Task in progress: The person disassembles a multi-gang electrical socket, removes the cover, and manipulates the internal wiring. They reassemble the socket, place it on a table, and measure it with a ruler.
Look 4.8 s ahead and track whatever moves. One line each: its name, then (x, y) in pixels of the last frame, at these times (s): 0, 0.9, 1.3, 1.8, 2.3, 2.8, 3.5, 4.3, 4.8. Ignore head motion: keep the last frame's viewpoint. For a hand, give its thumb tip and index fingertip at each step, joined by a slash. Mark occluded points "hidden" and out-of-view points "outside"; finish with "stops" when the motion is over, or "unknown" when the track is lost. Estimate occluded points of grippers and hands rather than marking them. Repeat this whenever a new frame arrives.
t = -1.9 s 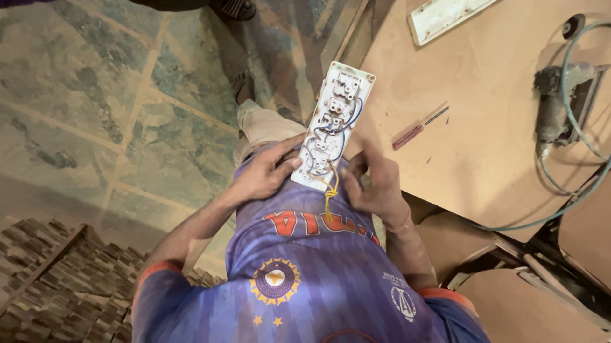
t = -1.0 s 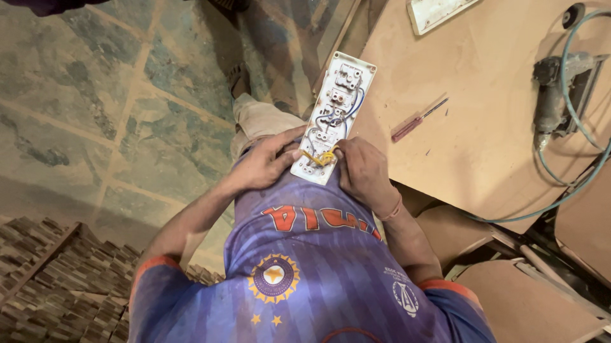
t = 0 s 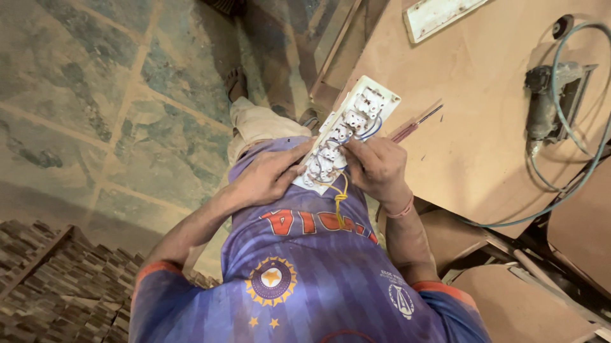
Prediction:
white multi-gang socket board with wires: (346, 136) (351, 143) (370, 171) (391, 192) (375, 181) (434, 163) (394, 142) (401, 139) (406, 142)
left hand: (301, 171)/(315, 139) (323, 160)/(327, 112) (361, 193)/(371, 149) (372, 199)/(384, 170) (346, 203)/(374, 170) (404, 186)/(402, 154) (370, 168)/(359, 143) (371, 160)/(361, 137) (368, 158)/(367, 140)
right hand: (343, 148)/(348, 143) (370, 140)/(369, 127) (386, 166)/(385, 149) (401, 210)/(409, 173) (390, 184)/(388, 163) (459, 168)/(454, 142) (397, 153)/(406, 132) (448, 131)/(434, 122) (457, 139)/(444, 122)

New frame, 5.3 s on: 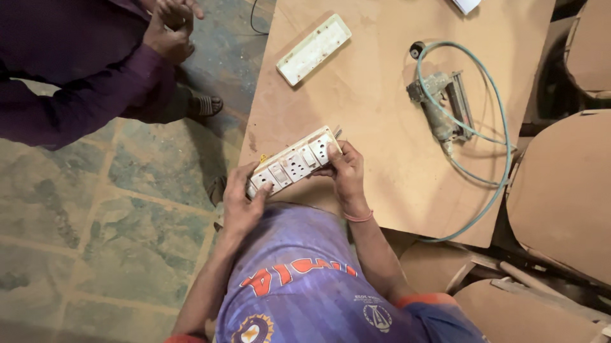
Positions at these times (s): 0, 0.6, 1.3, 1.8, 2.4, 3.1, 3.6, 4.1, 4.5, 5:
white multi-gang socket board with wires: (293, 163) (291, 167) (278, 174) (282, 167) (282, 164) (284, 164) (284, 156) (291, 154) (292, 149) (280, 144)
left hand: (268, 185)/(256, 163) (267, 188)/(254, 168) (258, 199)/(248, 168) (267, 193)/(257, 162) (268, 192)/(257, 160) (269, 191)/(260, 161) (268, 182)/(261, 153) (279, 181)/(264, 153) (283, 178)/(263, 150) (272, 170)/(255, 145)
right hand: (332, 145)/(322, 147) (325, 157)/(320, 150) (297, 174)/(300, 161) (346, 148)/(348, 146) (312, 155)/(311, 153) (331, 154)/(331, 152) (358, 155)/(359, 153) (359, 155)/(359, 153) (357, 157)/(360, 154) (355, 159)/(361, 154)

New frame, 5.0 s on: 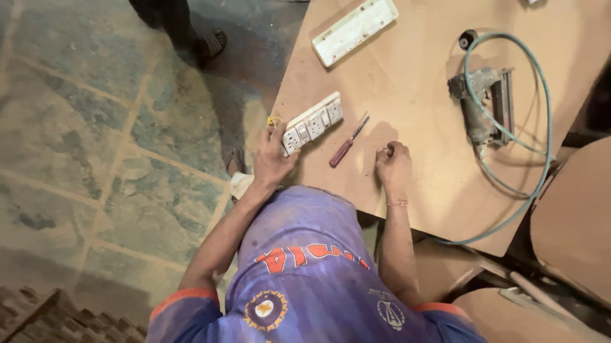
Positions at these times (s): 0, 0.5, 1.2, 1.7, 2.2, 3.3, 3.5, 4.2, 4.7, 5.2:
white multi-gang socket board with wires: (309, 125) (327, 129) (319, 123) (319, 123) (319, 123) (319, 123) (319, 123) (319, 123) (323, 121) (318, 111)
left hand: (297, 151)/(283, 123) (312, 156)/(299, 129) (305, 186)/(282, 165) (243, 260)/(224, 254) (266, 316)/(255, 323) outside outside (265, 233)/(259, 216) (307, 147)/(298, 126) (288, 135)/(285, 132)
right hand: (382, 149)/(389, 145) (382, 173)/(396, 160) (357, 169)/(361, 150) (253, 247)/(239, 240) (242, 271)/(227, 276) outside (248, 337)/(243, 323) (283, 248)/(282, 235) (274, 179)/(279, 170) (326, 142)/(332, 130)

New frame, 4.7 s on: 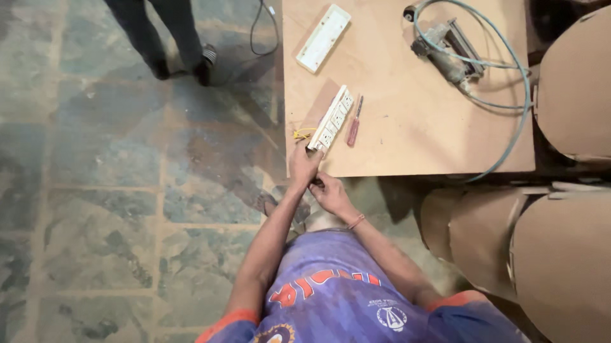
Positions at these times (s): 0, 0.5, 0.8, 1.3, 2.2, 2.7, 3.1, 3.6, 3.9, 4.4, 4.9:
white multi-gang socket board with wires: (330, 121) (323, 116) (327, 117) (317, 112) (322, 120) (320, 120) (318, 126) (318, 121) (322, 124) (317, 126) (316, 129)
left hand: (327, 145)/(313, 133) (307, 143)/(304, 144) (307, 139)/(304, 135) (309, 126)/(284, 111) (314, 123)/(286, 109) (310, 120)/(288, 115) (313, 121)/(293, 115) (315, 118)/(294, 111) (317, 120)/(296, 113) (315, 123)/(295, 114) (314, 125)/(293, 117)
right hand: (310, 186)/(311, 178) (340, 137)/(340, 127) (345, 93)/(347, 78) (334, 104)/(340, 98) (336, 119)/(344, 112) (336, 119)/(351, 108) (325, 123)/(336, 110) (313, 118)/(320, 74) (327, 138)/(325, 108) (324, 136)/(321, 108) (323, 138)/(321, 112)

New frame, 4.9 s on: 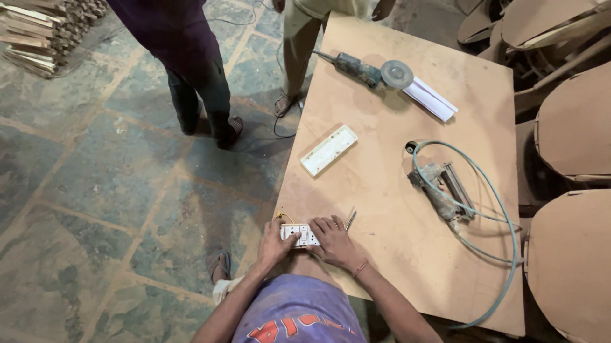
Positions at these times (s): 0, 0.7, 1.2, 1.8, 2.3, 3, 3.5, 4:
white multi-gang socket board with wires: (303, 235) (304, 239) (313, 243) stops
left hand: (301, 232)/(283, 218) (299, 237)/(281, 218) (301, 255)/(293, 230) (312, 255)/(310, 232) (312, 254)/(309, 231) (309, 255)/(306, 232) stops
right hand: (307, 248)/(311, 221) (313, 256)/(318, 224) (338, 252)/(350, 232) (331, 252)/(339, 228) (323, 253)/(330, 231) (321, 253)/(324, 232) (318, 252)/(315, 234) (318, 253)/(316, 234)

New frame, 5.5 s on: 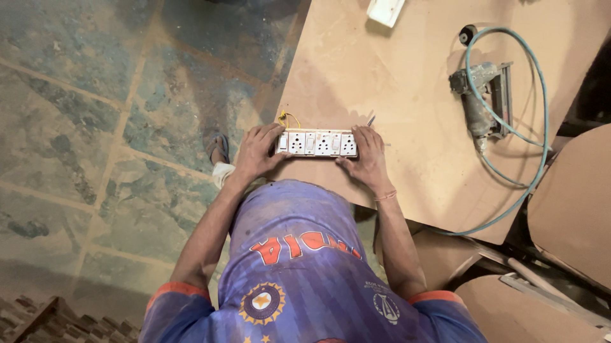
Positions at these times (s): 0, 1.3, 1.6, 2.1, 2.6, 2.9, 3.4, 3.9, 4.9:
white multi-gang socket board with wires: (317, 143) (330, 131) (336, 130) (324, 124) (322, 124) (316, 124) (318, 136) (318, 141) (319, 143)
left hand: (288, 155)/(281, 127) (302, 143)/(290, 124) (309, 143)/(299, 122) (293, 124)/(291, 114) (293, 126)/(291, 113) (291, 127)/(287, 114) (296, 142)/(290, 124) (292, 144)/(287, 127) (295, 148)/(289, 130)
right hand: (337, 161)/(355, 128) (340, 143)/(387, 116) (347, 141)/(389, 117) (336, 140)/(379, 108) (326, 144)/(341, 114) (320, 147)/(334, 115) (324, 153)/(348, 121) (325, 163)/(344, 129) (325, 165)/(340, 135)

